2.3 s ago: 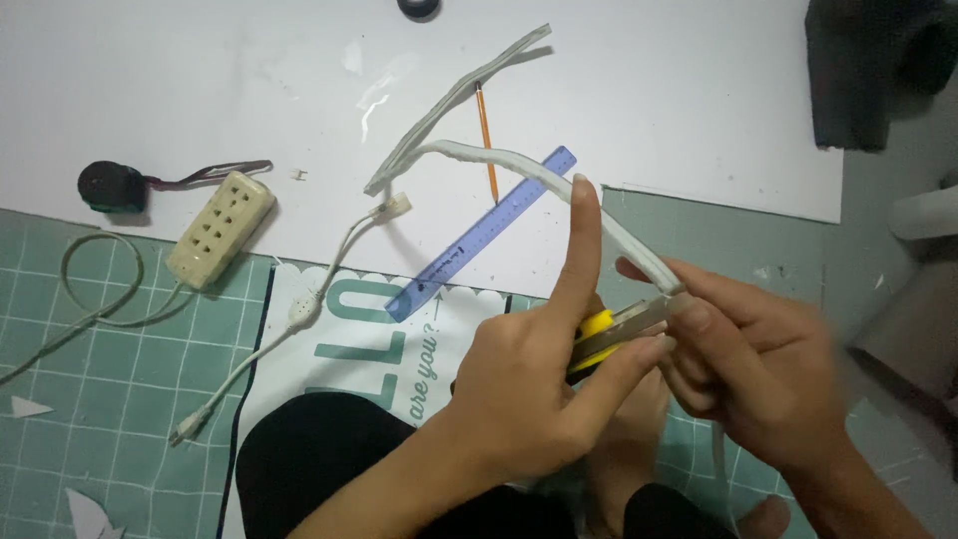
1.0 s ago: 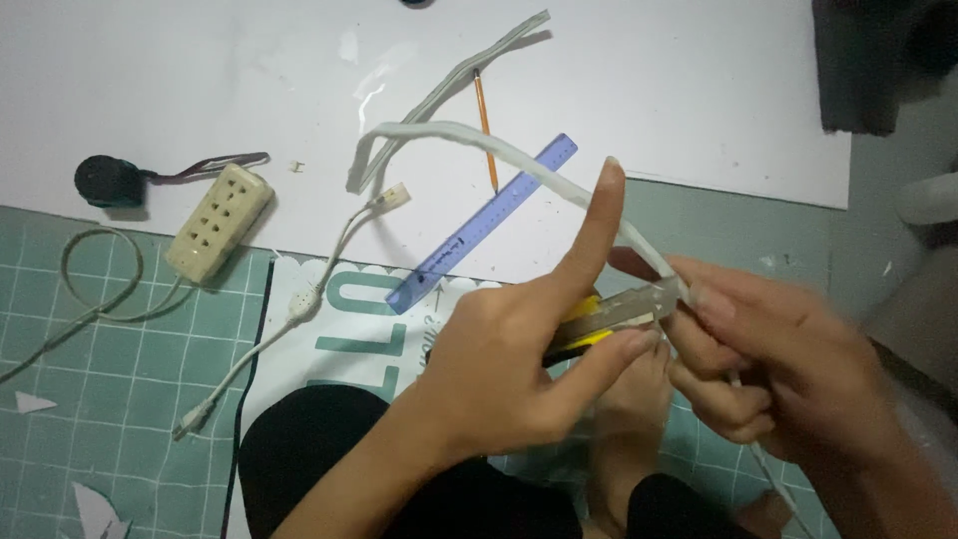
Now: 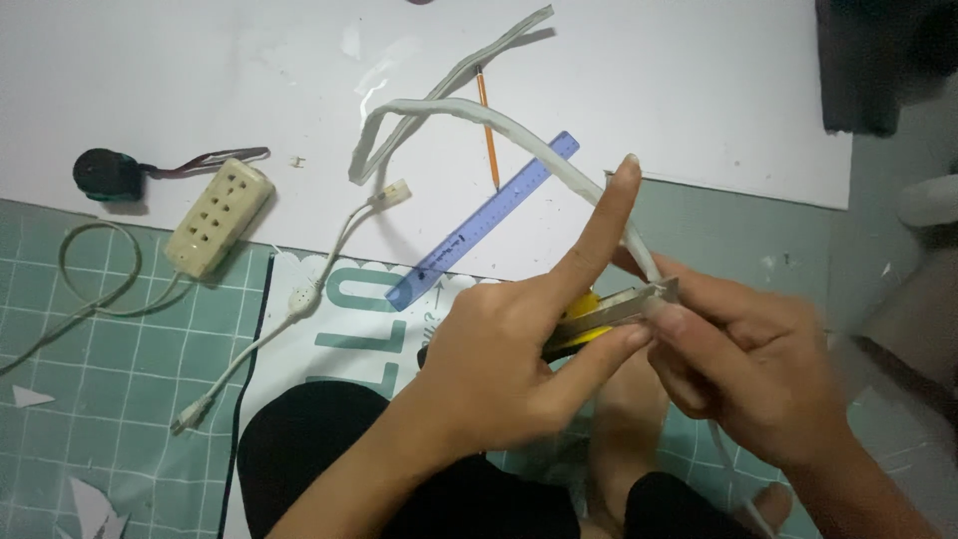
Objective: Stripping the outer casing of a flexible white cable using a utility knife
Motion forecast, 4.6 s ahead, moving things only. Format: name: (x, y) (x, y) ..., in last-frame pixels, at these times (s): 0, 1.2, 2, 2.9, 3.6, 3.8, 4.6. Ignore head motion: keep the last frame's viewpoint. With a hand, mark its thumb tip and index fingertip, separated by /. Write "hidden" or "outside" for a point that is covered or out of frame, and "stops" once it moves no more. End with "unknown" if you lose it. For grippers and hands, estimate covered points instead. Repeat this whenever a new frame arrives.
yellow and black utility knife: (569, 326) (551, 315) stops
left hand: (636, 333)/(621, 169) (615, 320)/(598, 153) (614, 319)/(611, 167) (612, 325)/(607, 162) (604, 330)/(614, 174) (606, 327)/(611, 167) (610, 325)/(622, 171)
right hand: (667, 317)/(623, 270) (649, 306)/(626, 226) (652, 299)/(624, 243) (652, 306)/(618, 249) (649, 307)/(617, 249) (646, 307)/(615, 254) (645, 309)/(625, 244)

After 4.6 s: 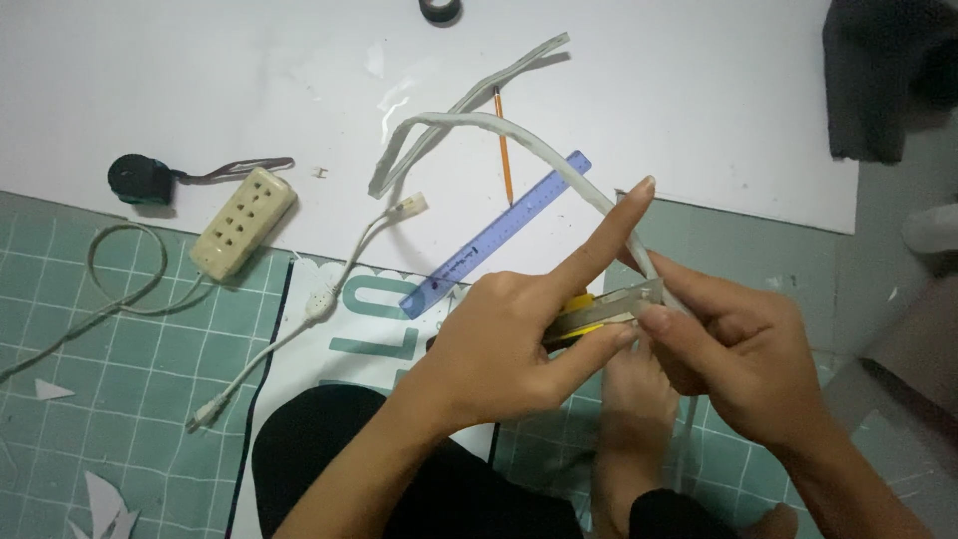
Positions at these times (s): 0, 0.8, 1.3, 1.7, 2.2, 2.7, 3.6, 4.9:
flexible white cable: (504, 126) (511, 132) (463, 158) (411, 142) (435, 149) (450, 146) (471, 106) (482, 97)
yellow and black utility knife: (564, 322) (565, 316) (504, 257) (445, 230) (482, 248) (496, 256) (573, 322) (573, 327)
left hand: (622, 331)/(636, 185) (624, 315)/(633, 188) (591, 261)/(563, 223) (528, 218)/(498, 195) (567, 254)/(528, 239) (582, 254)/(530, 140) (628, 312)/(571, 166) (627, 325)/(588, 167)
right hand: (655, 318)/(636, 256) (650, 307)/(636, 270) (666, 278)/(597, 294) (695, 303)/(640, 317) (635, 304)/(605, 276) (644, 289)/(589, 311) (665, 313)/(616, 260) (664, 315)/(620, 257)

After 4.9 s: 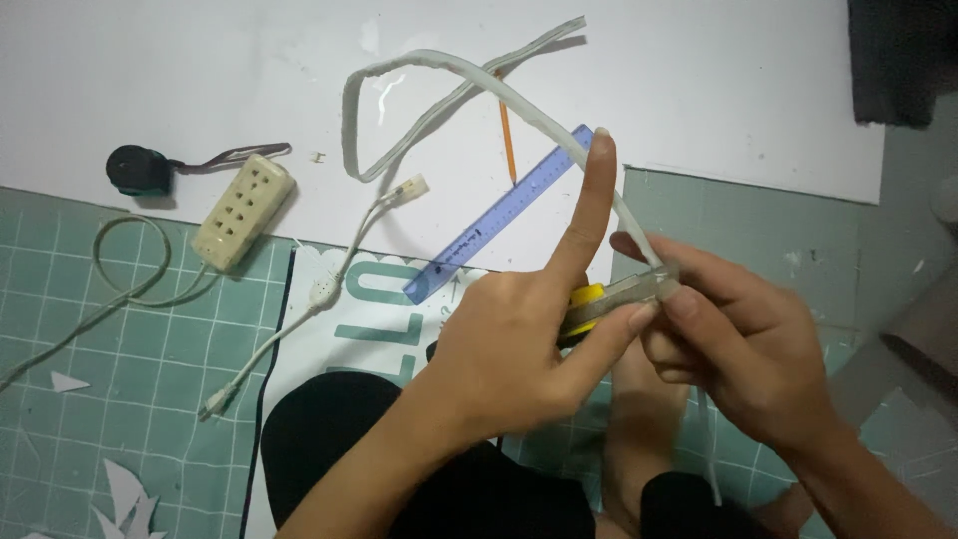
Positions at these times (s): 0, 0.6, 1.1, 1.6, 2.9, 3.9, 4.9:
flexible white cable: (476, 73) (480, 71) (480, 67) (482, 65) (341, 88) (353, 137) (367, 93)
yellow and black utility knife: (578, 314) (578, 312) (577, 315) (581, 317) (429, 200) (513, 254) (515, 241)
left hand: (635, 311)/(590, 143) (638, 307)/(601, 147) (642, 306)/(594, 142) (641, 308)/(610, 144) (504, 172)/(435, 102) (587, 223)/(473, 95) (602, 240)/(553, 141)
right hand: (675, 299)/(627, 239) (679, 299)/(647, 244) (672, 295)/(632, 239) (680, 298)/(641, 247) (708, 279)/(635, 289) (726, 273)/(639, 293) (678, 322)/(608, 301)

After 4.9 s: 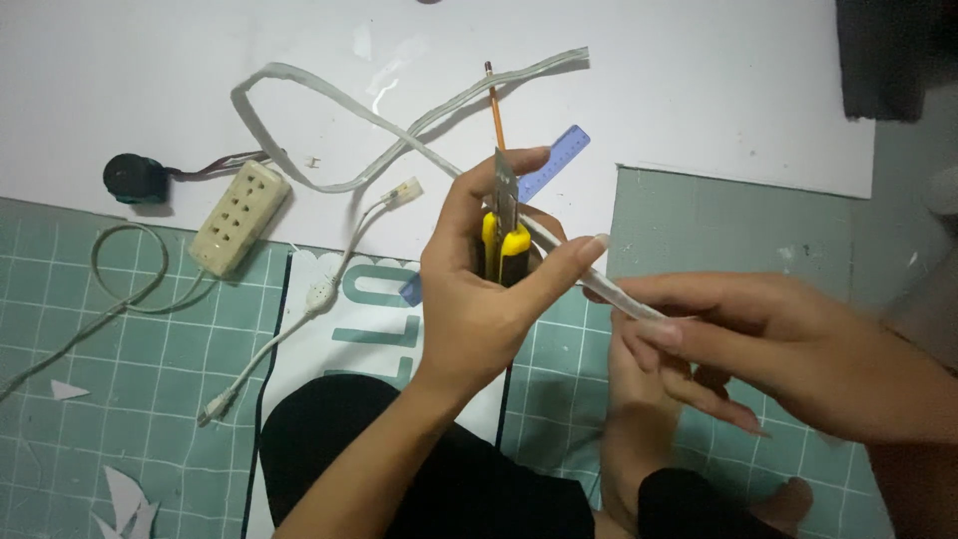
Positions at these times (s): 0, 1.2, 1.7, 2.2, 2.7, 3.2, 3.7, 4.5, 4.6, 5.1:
flexible white cable: (356, 106) (382, 83) (394, 60) (404, 78) (410, 57) (410, 62) (413, 65) (402, 66) (407, 56) (410, 51)
yellow and black utility knife: (504, 252) (505, 259) (503, 258) (577, 305) (579, 303) (584, 310) (583, 314) (559, 290) (559, 286) (524, 262)
left hand: (591, 250)/(540, 152) (590, 275)/(557, 134) (583, 260)/(547, 132) (632, 320)/(566, 141) (627, 309)/(561, 141) (631, 312)/(561, 149) (635, 315)/(572, 155) (600, 286)/(549, 138) (608, 272)/(560, 130) (614, 274)/(562, 148)
right hand: (671, 330)/(602, 308) (646, 321)/(635, 328) (639, 350)/(580, 319) (682, 299)/(622, 263) (685, 330)/(618, 273) (673, 309)/(632, 293) (663, 310)/(663, 362) (674, 300)/(653, 271) (685, 288)/(648, 281) (691, 269)/(629, 273)

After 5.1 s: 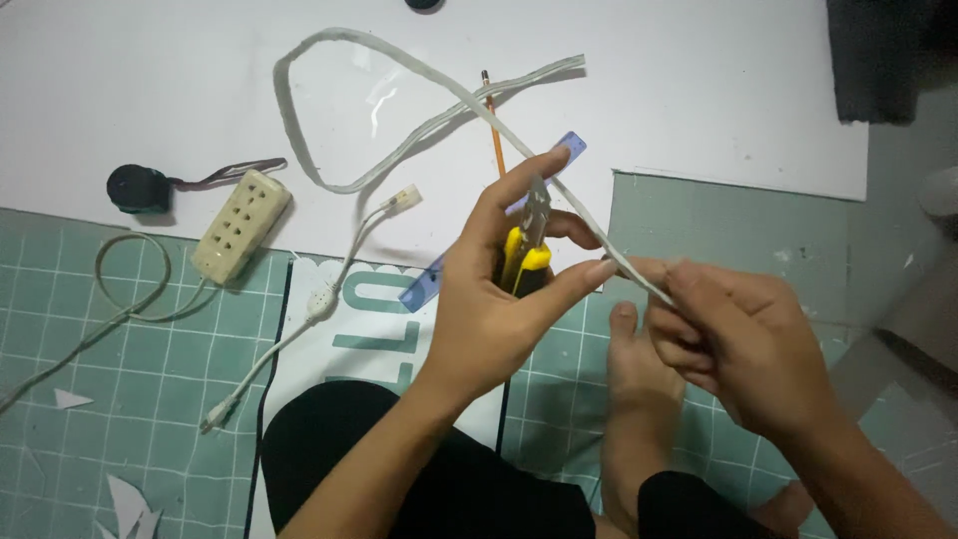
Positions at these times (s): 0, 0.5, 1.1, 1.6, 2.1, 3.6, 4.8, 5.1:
flexible white cable: (407, 60) (405, 55) (423, 156) (470, 192) (485, 200) (694, 330) (691, 327) (705, 375)
yellow and black utility knife: (521, 265) (524, 264) (385, 226) (503, 258) (467, 255) (474, 257) (482, 261) (528, 313)
left hand: (609, 275)/(556, 153) (608, 277)/(547, 157) (377, 153)/(326, 108) (559, 226)/(527, 192) (440, 184)/(465, 184) (511, 212)/(524, 174) (518, 259)/(462, 111) (588, 306)/(537, 138)
right hand: (684, 271)/(624, 275) (664, 284)/(611, 283) (710, 331)/(678, 316) (626, 340)/(610, 284) (693, 334)/(661, 294) (645, 166)/(605, 169) (651, 255)/(593, 221) (655, 279)/(601, 213)

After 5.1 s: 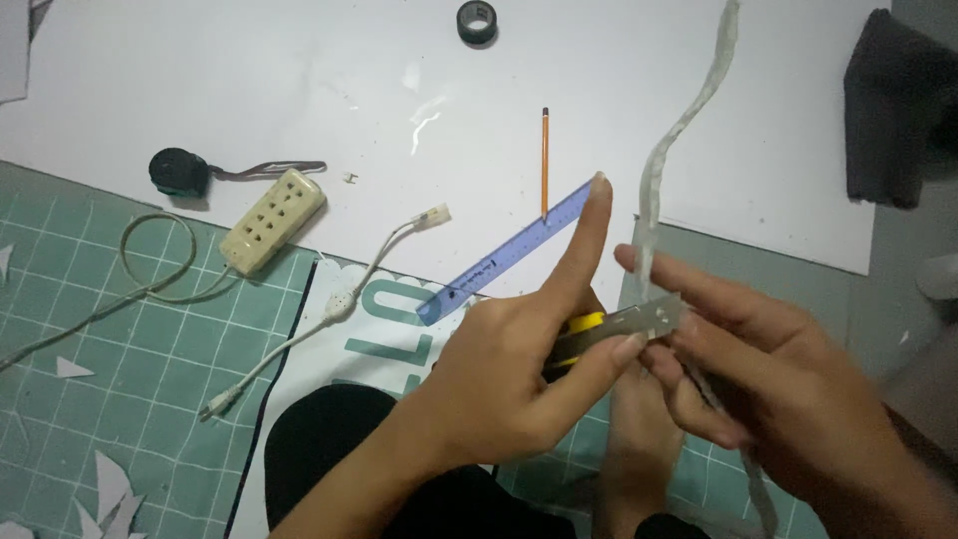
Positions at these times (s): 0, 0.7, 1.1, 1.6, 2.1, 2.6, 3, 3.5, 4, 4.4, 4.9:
flexible white cable: (726, 419) (735, 425) (716, 438) (702, 471) (702, 465) (693, 467) (693, 463) (695, 462) (695, 461) (671, 359) (684, 374)
yellow and black utility knife: (573, 341) (573, 333) (557, 321) (571, 325) (576, 324) (575, 325) (571, 327) (580, 325) (548, 274) (522, 297) (526, 299)
left hand: (632, 342)/(600, 179) (622, 342)/(643, 219) (610, 332)/(635, 252) (624, 337)/(645, 258) (633, 336)/(656, 256) (633, 329)/(645, 232) (622, 339)/(636, 231) (627, 336)/(628, 215) (597, 257)/(561, 183) (585, 255)/(589, 232) (596, 287)/(606, 233)
right hand: (687, 322)/(636, 252) (695, 326)/(646, 299) (652, 324)/(612, 311) (647, 335)/(621, 313) (661, 329)/(634, 303) (657, 329)/(639, 306) (649, 337)/(625, 308) (652, 336)/(633, 311) (655, 336)/(634, 313) (650, 371)/(643, 351) (671, 411)/(640, 358)

